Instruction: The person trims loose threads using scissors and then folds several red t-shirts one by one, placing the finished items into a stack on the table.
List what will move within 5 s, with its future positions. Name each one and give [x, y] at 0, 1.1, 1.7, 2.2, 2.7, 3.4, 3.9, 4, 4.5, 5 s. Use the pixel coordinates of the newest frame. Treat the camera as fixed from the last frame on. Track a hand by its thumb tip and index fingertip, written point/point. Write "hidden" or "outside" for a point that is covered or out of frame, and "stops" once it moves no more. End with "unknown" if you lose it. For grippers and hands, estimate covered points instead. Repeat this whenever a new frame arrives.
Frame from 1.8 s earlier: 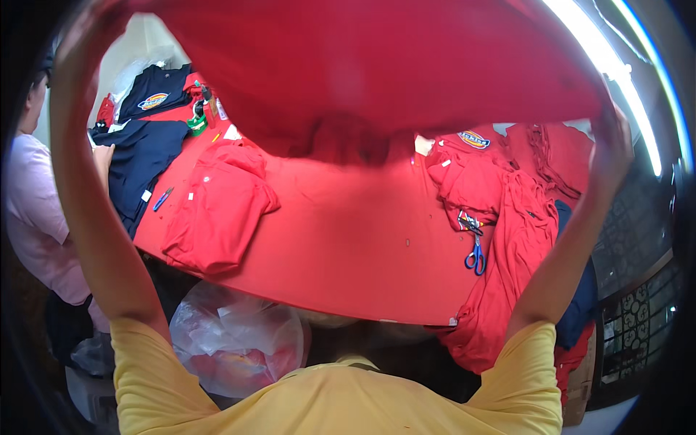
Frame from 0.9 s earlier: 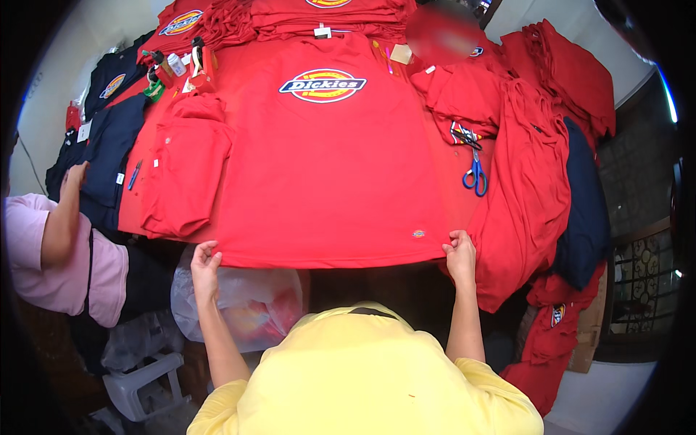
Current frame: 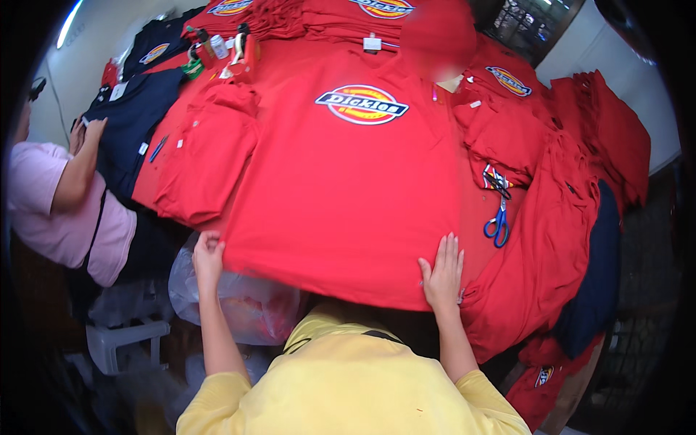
red sleeveless Dickies shirt: [346, 174] [390, 175] [390, 170] [391, 182] [390, 188] [367, 165] [350, 184] [350, 184] [338, 181] [327, 177]
left hand: [223, 246]/[217, 235] [453, 140]/[450, 131] [458, 136]/[463, 134] [453, 146]/[454, 138] [448, 206]/[460, 191] [365, 264]/[375, 233] [254, 245]/[239, 232] [253, 242]/[237, 233] [274, 217]/[265, 216] [268, 198]/[263, 204]
right hand: [422, 261]/[445, 238] [438, 193]/[453, 181] [441, 200]/[448, 200] [444, 284]/[452, 288] [437, 325]/[438, 328] [417, 210]/[432, 190] [407, 204]/[408, 188] [353, 171]/[341, 158] [297, 126]/[300, 130] [280, 130]/[275, 128]

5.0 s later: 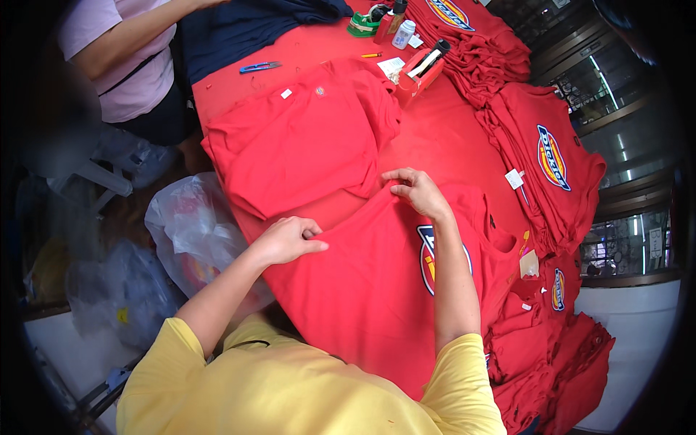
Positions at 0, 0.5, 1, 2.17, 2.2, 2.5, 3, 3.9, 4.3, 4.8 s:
left hand: [325, 245]/[314, 239] [348, 221]/[343, 225] [349, 212]/[336, 207] [278, 245]/[270, 237] [273, 245]/[265, 238] [301, 273]/[304, 251] [327, 254]/[339, 234] [252, 253]/[250, 232] [244, 259]/[240, 253] [220, 249]/[228, 236]
right hand: [390, 187]/[387, 179] [391, 172]/[393, 170] [386, 174]/[389, 172] [397, 186]/[421, 169] [393, 187]/[417, 171] [376, 203]/[377, 196] [414, 176]/[414, 160] [399, 174]/[419, 159] [337, 232]/[345, 196] [434, 254]/[445, 239]

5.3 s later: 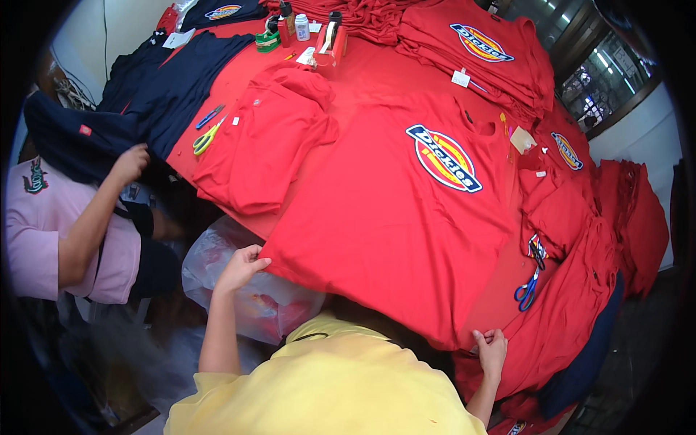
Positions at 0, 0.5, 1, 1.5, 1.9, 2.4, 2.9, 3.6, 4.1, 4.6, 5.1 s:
red sleeveless Dickies shirt: [402, 207] [399, 210] [399, 200] [418, 237] [407, 236] [407, 238] [410, 240] [407, 244] [407, 244] [405, 251] [402, 247]
left hand: [270, 261]/[271, 258] [265, 256]/[273, 255] [250, 243]/[260, 237] [257, 279]/[263, 269] [269, 300]/[271, 298] [285, 301]/[289, 296] [286, 289]/[288, 285] [281, 314]/[285, 295] [283, 308]/[287, 299] [275, 314]/[280, 305] [264, 311]/[264, 308]
right hand: [480, 334]/[489, 337] [489, 337]/[498, 334] [452, 354]/[456, 348] [465, 369]/[461, 372] [458, 366]/[456, 367] [464, 364]/[462, 365] [463, 365]/[461, 364] [465, 364]/[465, 361] [462, 369]/[462, 368] [439, 373]/[442, 375] [431, 388]/[430, 381]

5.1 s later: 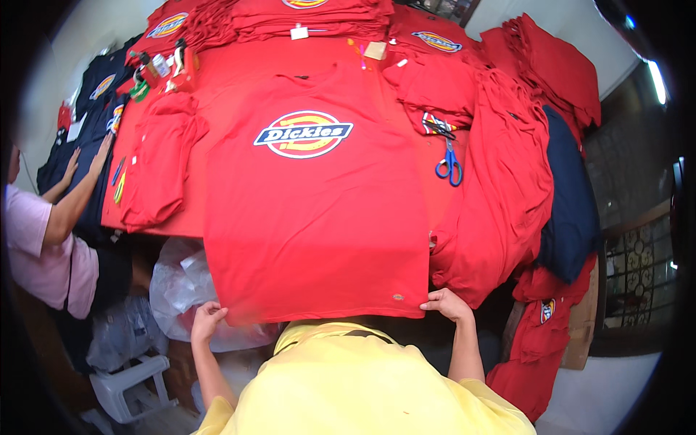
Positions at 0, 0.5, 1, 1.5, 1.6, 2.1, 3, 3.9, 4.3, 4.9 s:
red sleeveless Dickies shirt: [315, 194] [338, 194] [333, 199] [313, 199] [313, 199] [313, 210] [316, 207] [313, 198] [312, 193] [312, 191]
left hand: [225, 308]/[224, 306] [396, 148]/[409, 138] [411, 150]/[409, 145] [271, 118]/[273, 113] [257, 119]/[257, 111] [278, 101]/[274, 94] [246, 70]/[243, 69] [241, 81]/[231, 89] [232, 79]/[240, 85] [231, 80]/[242, 78]
right hand: [422, 310]/[417, 304] [416, 308]/[415, 307] [430, 299]/[427, 304] [407, 207]/[406, 193] [393, 174]/[394, 158] [354, 75]/[348, 65] [358, 66]/[361, 64] [367, 56]/[373, 59] [365, 61]/[365, 75] [370, 56]/[360, 60]

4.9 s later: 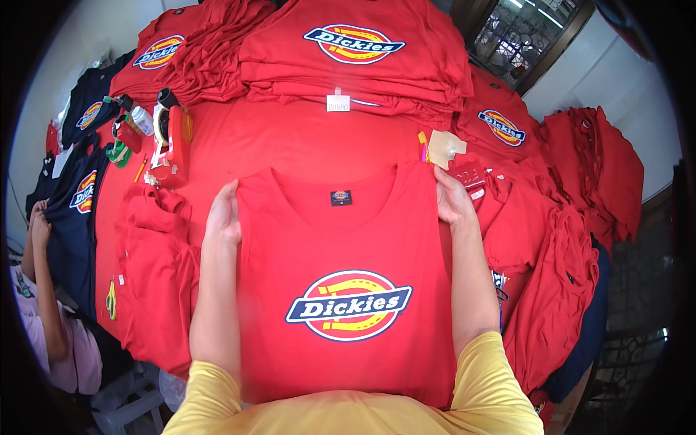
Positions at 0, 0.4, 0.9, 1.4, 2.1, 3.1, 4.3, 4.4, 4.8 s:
red sleeveless Dickies shirt: [348, 364] [348, 363] [348, 362] [347, 361] [345, 356] [345, 356] [352, 303] stops
left hand: [235, 176]/[251, 172] [242, 177]/[244, 183] [265, 165]/[256, 163] [263, 164]/[250, 159] [253, 276]/[245, 252] [282, 279]/[264, 253] [432, 266]/[446, 257] [429, 262]/[437, 257] [442, 264]/[432, 249]
right hand: [436, 166]/[419, 163] [432, 171]/[422, 175] [390, 161]/[397, 160] [384, 164]/[392, 155] [404, 267]/[410, 242] [404, 274]/[414, 249] [433, 383]/[445, 374] [429, 383]/[438, 381] [442, 373]/[453, 363]

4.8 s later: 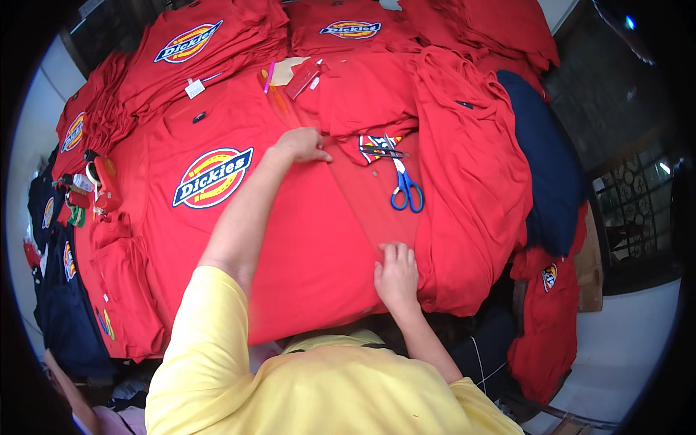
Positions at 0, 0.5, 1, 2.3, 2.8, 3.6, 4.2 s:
red sleeveless Dickies shirt: [272, 228] [260, 228] [260, 228] [249, 252] [251, 247] [260, 251] [234, 269]
left hand: [326, 160]/[312, 152] [337, 146]/[315, 133] [363, 226]/[345, 196] [218, 370]/[213, 364] [228, 366]/[227, 368] [173, 300]/[170, 302] [140, 308]/[139, 304]
right hand: [379, 262]/[385, 247] [344, 265]/[367, 232] [407, 322]/[404, 309] [420, 281]/[414, 280] [417, 273]/[418, 276] [368, 189]/[375, 187] [356, 177]/[364, 176]

